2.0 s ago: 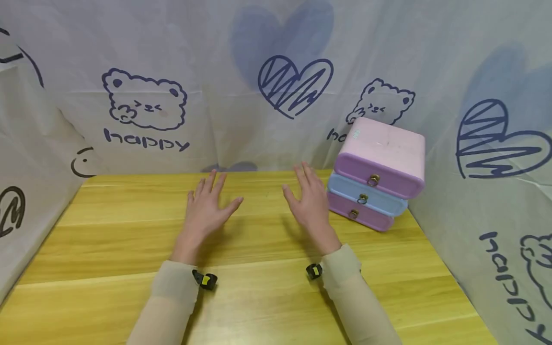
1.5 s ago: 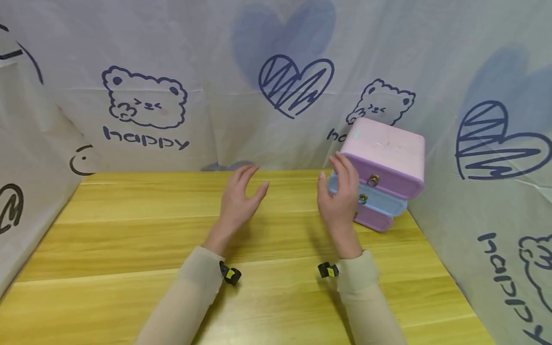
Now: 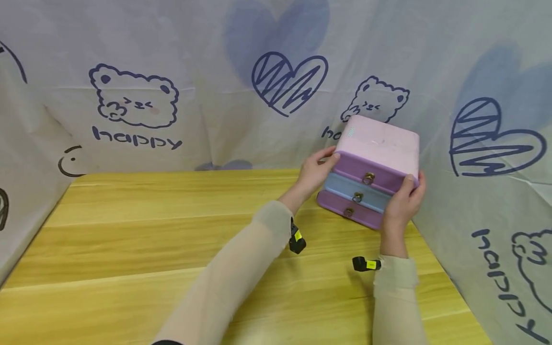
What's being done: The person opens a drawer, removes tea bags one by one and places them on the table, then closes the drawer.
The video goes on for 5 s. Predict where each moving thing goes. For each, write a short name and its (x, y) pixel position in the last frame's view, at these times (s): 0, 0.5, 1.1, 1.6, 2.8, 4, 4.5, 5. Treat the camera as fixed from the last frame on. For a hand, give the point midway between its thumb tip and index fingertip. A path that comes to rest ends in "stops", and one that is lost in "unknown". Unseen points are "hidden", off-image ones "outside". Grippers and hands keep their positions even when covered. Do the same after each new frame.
pink three-drawer cabinet: (372, 167) (369, 167) (348, 167) (307, 165) (247, 159) (247, 159) (247, 158) hidden
purple drawer with metal pull: (371, 176) (368, 176) (348, 178) (308, 177) (248, 170) stops
left hand: (332, 151) (329, 151) (307, 156) (266, 161) (205, 160) stops
right hand: (407, 173) (404, 173) (383, 171) (343, 166) (285, 155) (288, 153) (289, 152) (266, 161)

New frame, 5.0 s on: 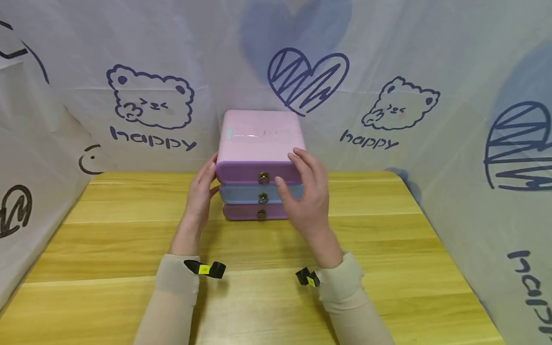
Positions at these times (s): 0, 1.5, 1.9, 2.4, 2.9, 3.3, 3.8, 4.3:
right hand: (282, 167) (259, 181) (260, 181) (256, 179) (257, 180) (258, 179) stops

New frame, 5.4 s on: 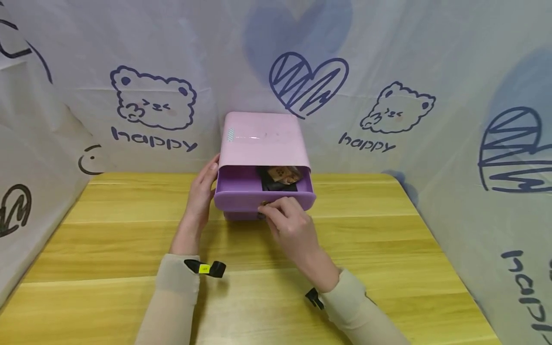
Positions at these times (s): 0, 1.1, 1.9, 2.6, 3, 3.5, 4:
purple drawer with metal pull: (264, 192) (265, 206) stops
black and yellow tea bag: (280, 176) (280, 176) (280, 176) (280, 176) (280, 176) (280, 176) (281, 197)
right hand: (262, 207) (263, 234) (261, 239) (281, 220) (281, 203) (279, 194) (276, 190)

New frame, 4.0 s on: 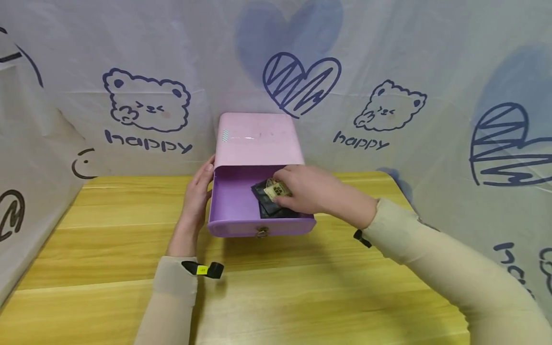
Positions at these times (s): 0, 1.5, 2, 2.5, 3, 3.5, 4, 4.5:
black and yellow tea bag: (274, 195) (264, 193) (265, 192) (265, 186) (269, 181) (273, 180) (278, 177) (288, 169)
right hand: (272, 189) (268, 196) (271, 192) (271, 186) (269, 182) (270, 180) (272, 178) (284, 171)

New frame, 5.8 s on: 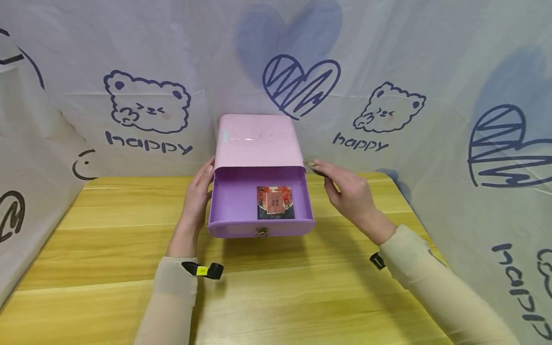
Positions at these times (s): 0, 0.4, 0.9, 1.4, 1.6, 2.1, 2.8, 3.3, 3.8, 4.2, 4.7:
black and yellow tea bag: hidden (323, 175) (320, 178) (321, 183) (321, 187) (321, 193) (320, 192) (320, 190) stops
right hand: (317, 172) (321, 173) (318, 177) (317, 185) (318, 187) (317, 193) (316, 196) (314, 194) (316, 194) (319, 191) (321, 180)

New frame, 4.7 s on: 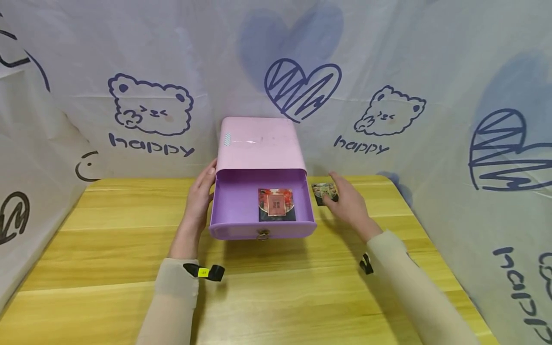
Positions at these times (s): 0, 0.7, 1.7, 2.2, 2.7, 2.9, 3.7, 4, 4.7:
right hand: (322, 182) (318, 175) (296, 181) (279, 194) (274, 204) (275, 207) (274, 211) (273, 210) (270, 203)

